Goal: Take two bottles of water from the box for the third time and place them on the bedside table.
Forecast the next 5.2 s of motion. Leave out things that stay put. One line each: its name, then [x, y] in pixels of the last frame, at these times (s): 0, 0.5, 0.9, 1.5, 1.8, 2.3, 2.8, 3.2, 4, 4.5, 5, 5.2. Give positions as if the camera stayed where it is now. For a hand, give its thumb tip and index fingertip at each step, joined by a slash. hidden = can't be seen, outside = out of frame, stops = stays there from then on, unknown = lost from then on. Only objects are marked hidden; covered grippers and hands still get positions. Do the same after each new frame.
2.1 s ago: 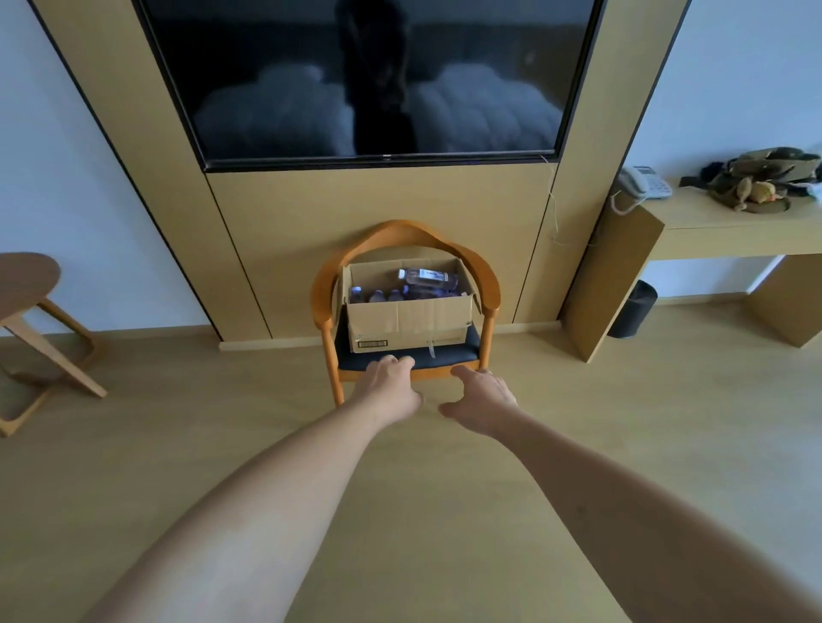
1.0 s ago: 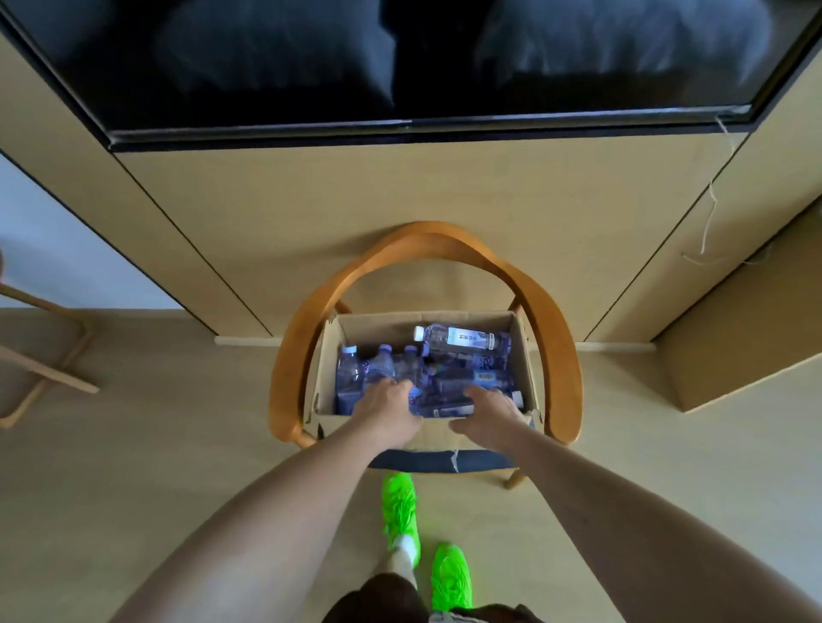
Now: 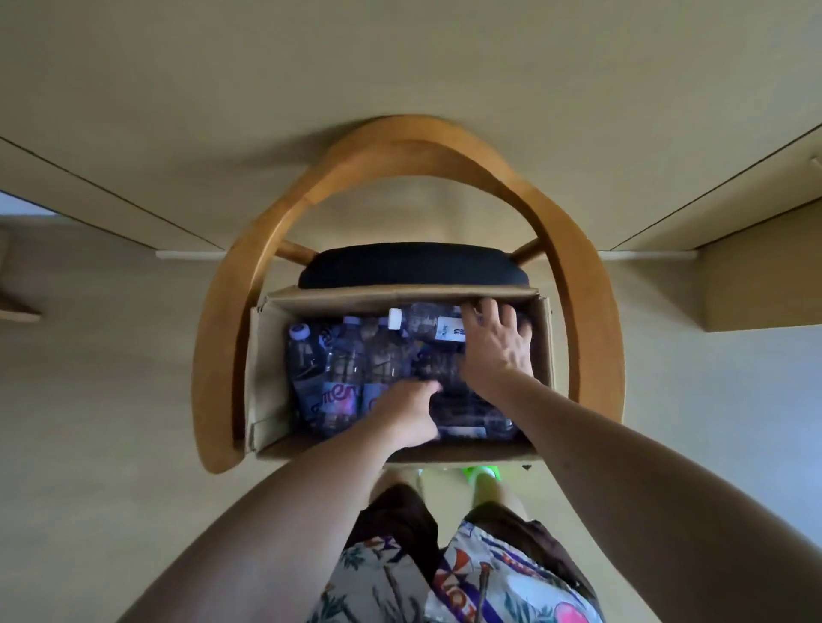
white-capped water bottle: [447, 326] [443, 356] [447, 353] [253, 434] outside outside outside hidden hidden hidden hidden hidden
white-capped water bottle: [460, 423] [473, 424] [425, 429] [144, 566] outside hidden hidden hidden hidden hidden hidden hidden
left hand: [431, 432]/[440, 387] [440, 431]/[446, 403] [401, 457]/[391, 437] [206, 525]/[214, 502] outside outside unknown
right hand: [463, 361]/[465, 307] [458, 383]/[461, 332] [450, 387]/[465, 351] [217, 499]/[238, 412] outside outside unknown

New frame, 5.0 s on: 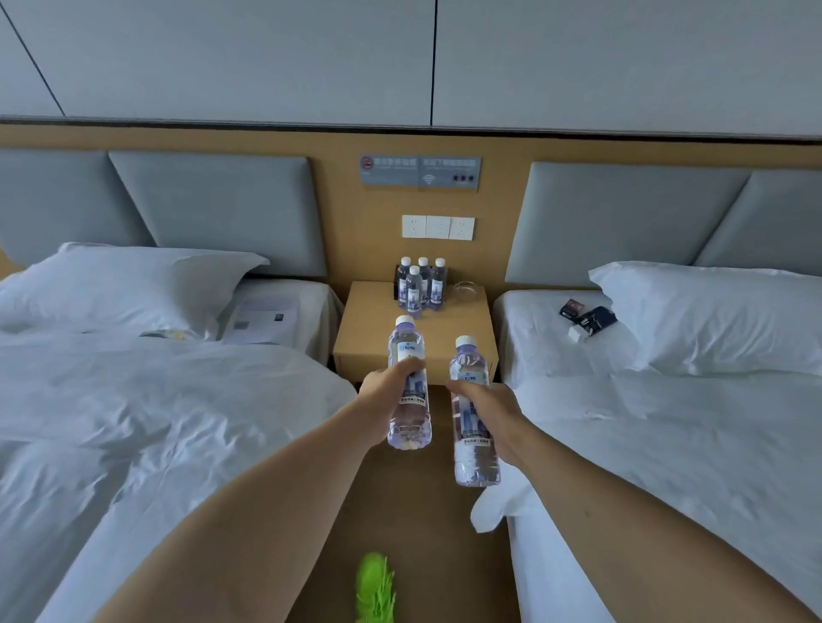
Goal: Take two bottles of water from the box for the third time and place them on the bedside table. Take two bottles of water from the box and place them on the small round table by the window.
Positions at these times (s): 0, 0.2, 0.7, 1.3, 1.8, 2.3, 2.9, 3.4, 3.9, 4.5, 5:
white-capped water bottle: [473, 411] [455, 346] [440, 281] [447, 263] [435, 274] stops
white-capped water bottle: [408, 384] [404, 333] [402, 288] [412, 275] [409, 293] [409, 302] [420, 297] stops
left hand: [426, 364]/[413, 379] [418, 316]/[405, 325] [416, 265]/[402, 277] [423, 275]/[408, 265] [414, 301]/[406, 288] [413, 308]/[404, 297] [421, 304]/[412, 292] [422, 301]/[413, 291] [424, 306]/[408, 297] [412, 254]/[408, 245] [440, 224]/[441, 211]
right hand: [446, 386]/[455, 395] [438, 326]/[450, 335] [428, 269]/[443, 281] [433, 274]/[444, 272] [432, 292]/[441, 283] [426, 287]/[431, 281] [426, 288]/[435, 279] [432, 292]/[436, 280] [436, 293]/[440, 279] [436, 258]/[437, 248] [447, 233]/[459, 224]

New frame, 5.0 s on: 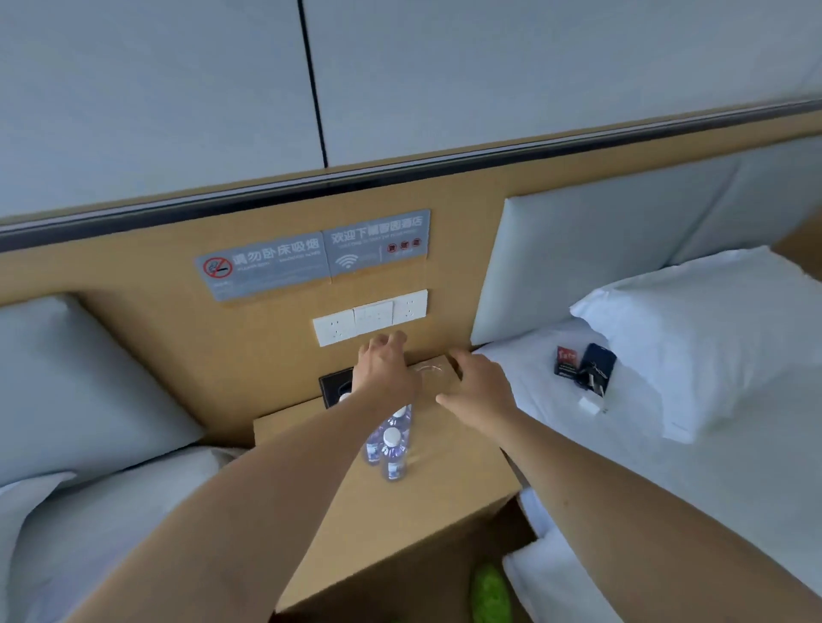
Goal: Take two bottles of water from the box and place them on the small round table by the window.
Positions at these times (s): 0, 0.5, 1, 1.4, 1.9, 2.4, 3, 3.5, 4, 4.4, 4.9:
left hand: [414, 372]/[401, 337] [817, 527]/[790, 457] unknown
right hand: [439, 395]/[447, 360] outside unknown

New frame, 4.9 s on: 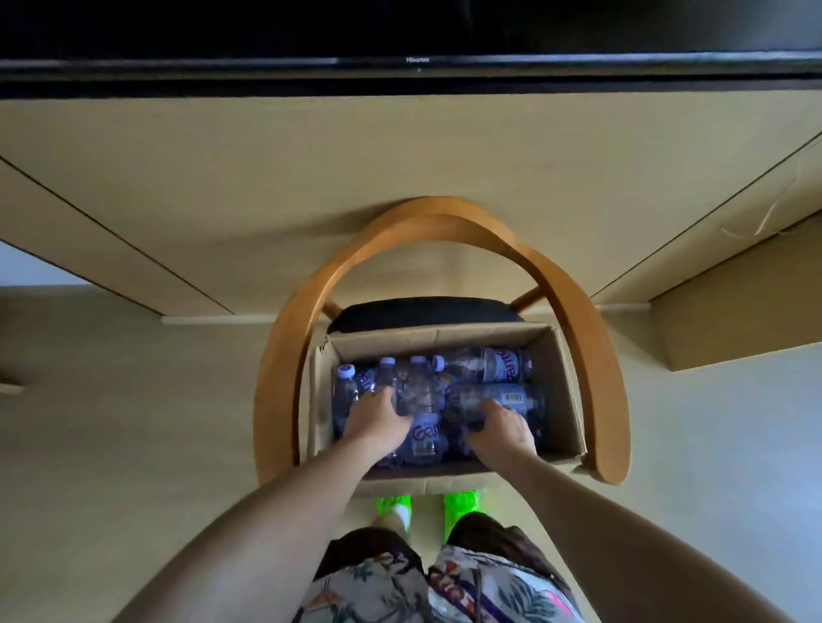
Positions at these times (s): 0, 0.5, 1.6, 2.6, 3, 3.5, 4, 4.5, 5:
blue-capped water bottle with colorful label: [385, 385] [385, 385] [390, 405] [481, 368] [750, 450] outside hidden hidden hidden
blue-capped water bottle with colorful label: [495, 401] [495, 401] [491, 404] [540, 387] outside outside hidden hidden hidden
left hand: [413, 414]/[394, 399] [405, 423]/[379, 404] [408, 426]/[363, 401] [474, 380]/[484, 374] outside/[777, 471] outside unknown
right hand: [467, 432]/[479, 411] [491, 433]/[490, 384] [497, 427]/[486, 382] [529, 385]/[517, 380] outside/[776, 458] unknown

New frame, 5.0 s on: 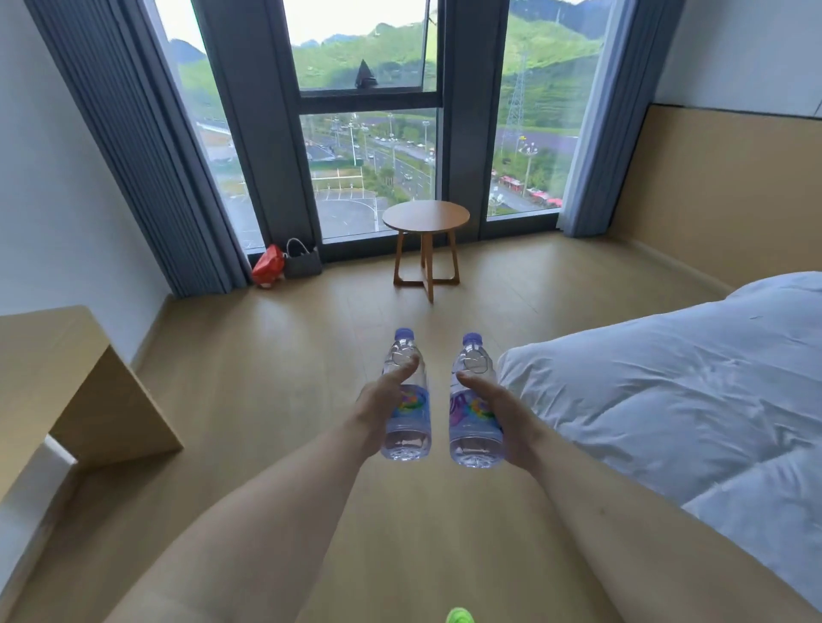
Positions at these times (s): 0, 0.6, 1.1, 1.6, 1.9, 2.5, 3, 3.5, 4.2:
blue-capped water bottle with colorful label: [405, 396] [412, 277] [411, 217] [418, 201] [424, 184] [423, 177] [412, 182] [409, 189] [405, 197]
blue-capped water bottle with colorful label: [474, 402] [455, 271] [437, 216] [438, 197] [442, 179] [438, 174] [427, 179] [423, 186] [414, 196]
left hand: [424, 357]/[425, 382] [425, 254]/[418, 272] [423, 198]/[423, 214] [423, 182]/[426, 197] [430, 167]/[431, 182] [429, 165]/[423, 172] [417, 173]/[407, 180] [415, 184]/[408, 186] [410, 194]/[404, 193]
right hand: [454, 380]/[450, 390] [440, 256]/[440, 270] [425, 202]/[427, 217] [428, 182]/[428, 199] [435, 172]/[436, 178] [430, 166]/[432, 173] [424, 179]/[426, 177] [422, 185]/[425, 183] [412, 194]/[411, 193]

